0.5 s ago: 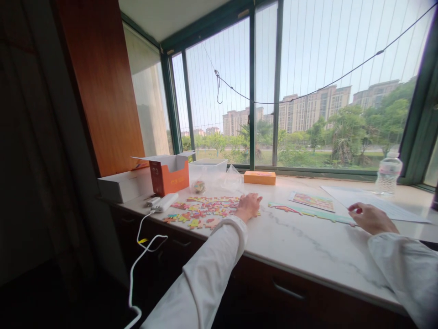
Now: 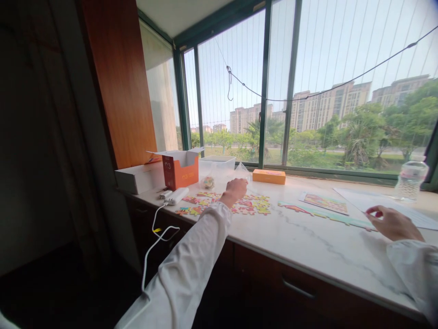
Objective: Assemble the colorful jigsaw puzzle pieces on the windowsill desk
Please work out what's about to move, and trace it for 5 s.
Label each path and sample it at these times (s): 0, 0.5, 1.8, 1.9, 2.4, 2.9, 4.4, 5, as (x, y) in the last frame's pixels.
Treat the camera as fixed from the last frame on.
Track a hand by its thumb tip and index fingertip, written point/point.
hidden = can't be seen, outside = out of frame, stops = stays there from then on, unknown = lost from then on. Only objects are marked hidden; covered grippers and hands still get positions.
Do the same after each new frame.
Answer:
yellow-green jigsaw puzzle section: (206, 195) (206, 195) (200, 195) (201, 196) (202, 186) (250, 189) (285, 200) (287, 203)
left hand: (244, 186)/(247, 186) (198, 202)/(198, 198) (196, 199)/(199, 195) (196, 198)/(198, 194) (190, 189)/(195, 182) (216, 185)/(225, 178) (285, 207)/(283, 197) (286, 208)/(280, 198)
right hand: (365, 216)/(367, 215) (316, 199)/(316, 197) unknown

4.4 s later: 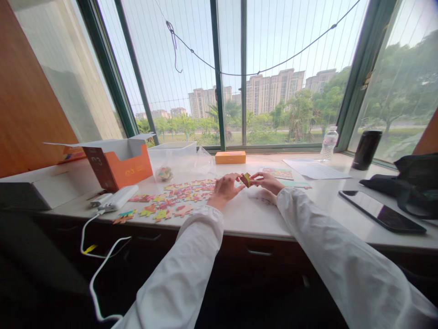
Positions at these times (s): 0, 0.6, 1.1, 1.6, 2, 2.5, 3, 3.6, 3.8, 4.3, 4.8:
yellow-green jigsaw puzzle section: (245, 179) (246, 182) (247, 187) (244, 184) (234, 192) (210, 208) (197, 215) (160, 205) (152, 194) (153, 191) hidden
left hand: (245, 186)/(243, 177) (246, 187)/(241, 178) (248, 191)/(245, 180) (245, 190)/(242, 181) (238, 199)/(232, 188) (205, 217)/(209, 210) (194, 221)/(196, 213) (155, 203)/(156, 199) (142, 195)/(144, 193) (152, 182)/(148, 181) (158, 187)/(154, 187)
right hand: (249, 182)/(252, 179) (250, 181)/(249, 181) (251, 185)/(249, 184) (250, 193)/(246, 181) (243, 201)/(236, 191) (218, 216)/(214, 206) (206, 221)/(205, 212) (164, 211)/(169, 200) (158, 202)/(163, 191) (180, 195)/(181, 197) (183, 193)/(185, 195)

